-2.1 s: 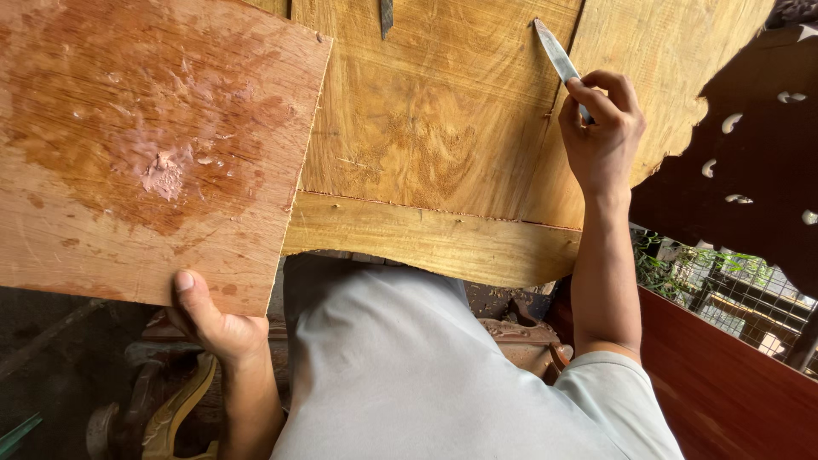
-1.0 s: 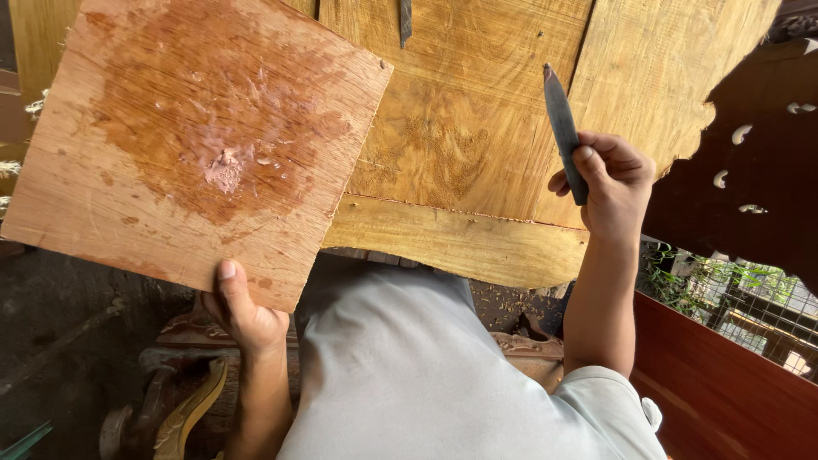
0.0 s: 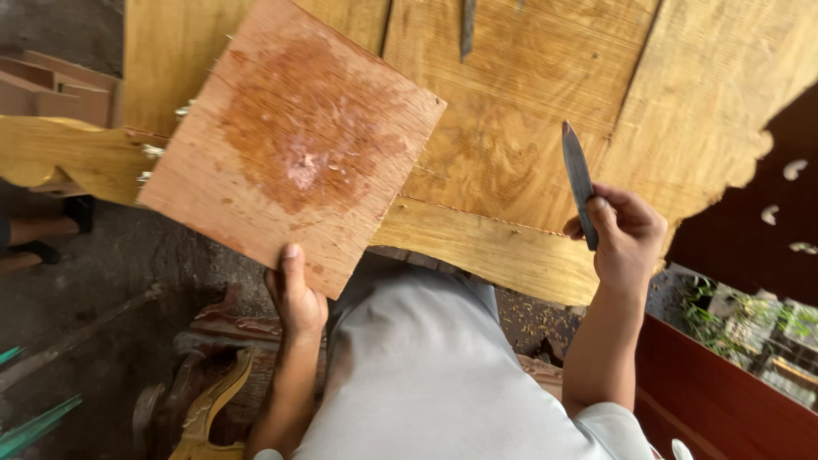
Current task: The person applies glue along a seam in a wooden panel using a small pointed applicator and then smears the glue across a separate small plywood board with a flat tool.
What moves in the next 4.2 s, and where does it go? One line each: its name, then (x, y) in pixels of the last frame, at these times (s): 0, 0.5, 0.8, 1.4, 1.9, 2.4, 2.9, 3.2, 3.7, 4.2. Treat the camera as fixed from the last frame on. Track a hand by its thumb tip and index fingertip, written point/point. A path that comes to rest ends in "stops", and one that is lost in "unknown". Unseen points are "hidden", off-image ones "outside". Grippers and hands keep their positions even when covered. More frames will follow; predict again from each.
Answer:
pointed metal applicator blade: (580, 184) (547, 203) (535, 211) (515, 229) (516, 232) (514, 233) (510, 236) (514, 235) (520, 234) (522, 233)
left hand: (290, 250)/(293, 224) (300, 251)/(318, 246) (308, 260)/(318, 286) (425, 219)/(427, 207) (473, 197)/(474, 192) (478, 200)/(477, 195) (476, 198)/(471, 200) (475, 198)/(470, 201) (479, 196)/(477, 189) (484, 197)/(483, 192)
right hand: (594, 197)/(589, 187) (563, 215)/(556, 205) (552, 225)/(547, 212) (535, 249)/(532, 236) (539, 258)/(536, 242) (536, 259)/(533, 245) (534, 259)/(529, 246) (538, 259)/(532, 247) (543, 259)/(538, 247) (546, 258)/(542, 246)

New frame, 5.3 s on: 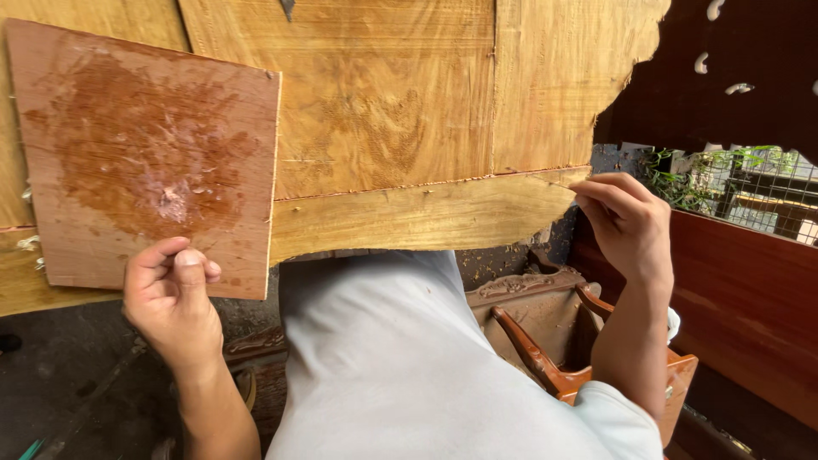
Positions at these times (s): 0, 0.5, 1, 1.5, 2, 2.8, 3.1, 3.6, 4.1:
small square plywood board: (156, 169) (156, 169) (156, 169) (156, 169) (154, 179) (219, 177) (224, 179) (187, 199) (208, 171)
pointed metal applicator blade: (569, 188) (559, 175) (575, 185) (556, 183) (571, 167) (534, 191) (533, 182) (499, 184) (472, 195)
left hand: (190, 251)/(183, 247) (223, 262)/(216, 261) (189, 324)/(188, 323) (163, 338)/(176, 316) (171, 323)/(187, 289) (221, 290)/(231, 262) (229, 297)/(231, 261) (219, 308)/(221, 277) (230, 267)/(235, 245)
right hand: (580, 194)/(578, 186) (589, 177)/(575, 167) (622, 194)/(593, 181) (608, 195)/(583, 182) (609, 169)/(605, 163) (546, 191)/(546, 182) (542, 179)/(542, 171) (509, 185)/(505, 177) (487, 198)/(479, 184)

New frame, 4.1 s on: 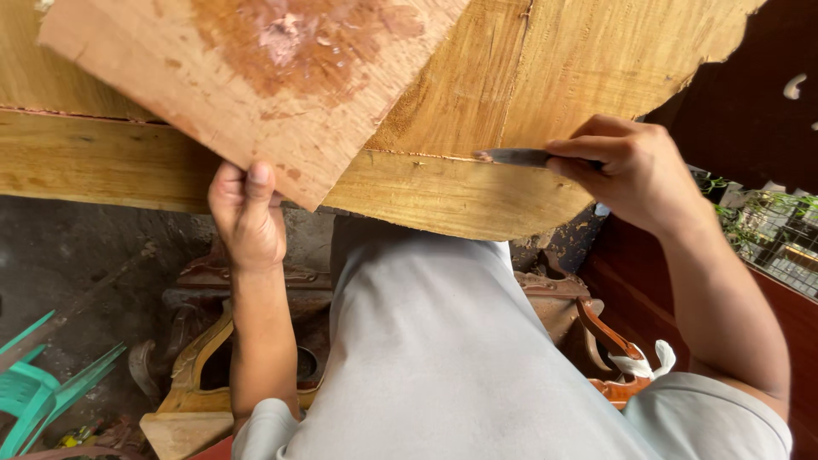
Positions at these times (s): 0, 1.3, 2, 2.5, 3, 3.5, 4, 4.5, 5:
small square plywood board: (268, 32) (277, 46) (269, 50) (273, 53) (275, 61) (277, 60) (277, 60) (277, 64) (289, 65)
pointed metal applicator blade: (538, 157) (548, 167) (529, 187) (538, 222) (558, 166) (552, 157) (566, 155) (546, 156) (545, 157)
left hand: (259, 170)/(268, 150) (256, 163)/(269, 146) (261, 159)/(276, 147) (270, 157)/(285, 145) (272, 155)/(285, 146) (271, 159)/(283, 147) (268, 157)/(282, 152) (267, 158)/(282, 152) (281, 158)/(294, 157)
right hand: (555, 164)/(549, 147) (566, 172)/(560, 151) (554, 213)/(538, 194) (576, 225)/(546, 220) (589, 182)/(563, 164) (590, 168)/(557, 155) (615, 172)/(587, 159) (583, 170)/(550, 159) (580, 175)/(553, 165)

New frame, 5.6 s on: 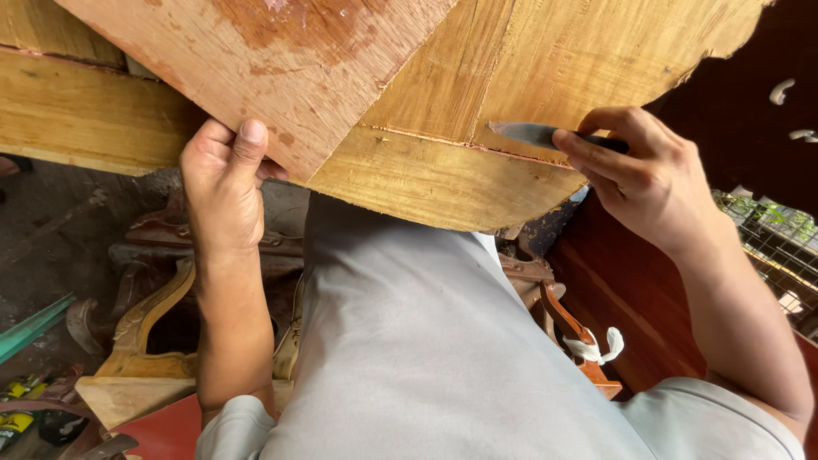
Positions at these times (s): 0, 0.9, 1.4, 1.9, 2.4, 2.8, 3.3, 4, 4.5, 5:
small square plywood board: (266, 13) (274, 23) (278, 26) (278, 26) (277, 21) (275, 21) (286, 28) (284, 34) (281, 38) outside
pointed metal applicator blade: (551, 137) (562, 109) (531, 147) (527, 131) (533, 132) (523, 150) (552, 95) (529, 147) (539, 146) (665, 118)
right hand: (576, 156)/(550, 138) (600, 124)/(592, 114) (574, 160)/(533, 149) (572, 152)/(537, 139) (580, 145)/(531, 136) (574, 173)/(525, 161) (573, 120)/(552, 104) (571, 155)/(532, 155) (577, 167)/(555, 159) (695, 115)/(694, 108)

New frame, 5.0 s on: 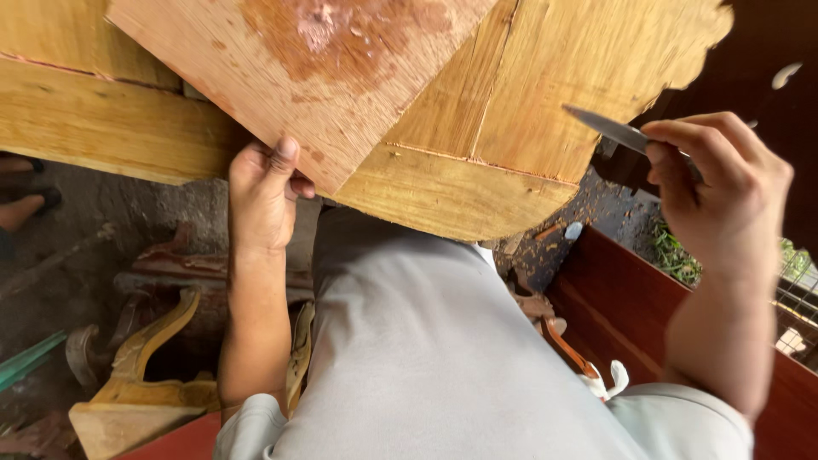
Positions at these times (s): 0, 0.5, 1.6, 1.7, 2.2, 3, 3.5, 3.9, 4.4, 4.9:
small square plywood board: (313, 19) (329, 9) (266, 3) (271, 6) (261, 53) (331, 95) (312, 136) (344, 256) (310, 135) (312, 131)
pointed metal applicator blade: (629, 137) (585, 27) (593, 65) (601, 69) (600, 101) (634, 51) outside (542, 19) (372, 136) (339, 149)
left hand: (285, 138)/(298, 141) (289, 148)/(301, 148) (254, 165)/(266, 148) (256, 166)/(268, 152) (257, 200)/(265, 182) (305, 227)/(320, 219) (345, 270)/(334, 249) (435, 351)/(415, 336) (358, 238)/(370, 241) (361, 235)/(376, 245)
right hand: (653, 134)/(651, 128) (607, 45)/(591, 33) (614, 69)/(601, 54) (627, 77)/(623, 62) (611, 117)/(609, 110) (630, 87)/(637, 46) outside (576, 3)/outside (404, 127)/(379, 118) (369, 149)/(347, 139)

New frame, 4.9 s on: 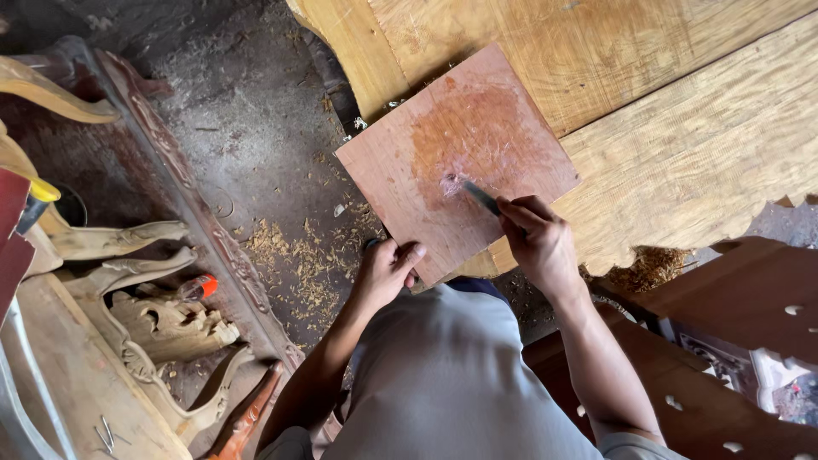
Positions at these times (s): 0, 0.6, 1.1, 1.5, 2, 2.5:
small square plywood board: (458, 164) (396, 142) (377, 74) (376, 98) (395, 117) (411, 127)
pointed metal applicator blade: (486, 201) (588, 193) (549, 244) (508, 217) (482, 206) (485, 200)
left hand: (424, 248)/(418, 259) (380, 242)/(388, 246) (382, 141)/(391, 156) (384, 131)/(390, 151) (378, 121)/(385, 133) (386, 121)/(391, 136)
right hand: (503, 218)/(498, 202) (604, 205)/(607, 201) (570, 260)/(562, 245) (525, 230)/(518, 214) (498, 228)/(490, 221) (505, 219)/(494, 208)

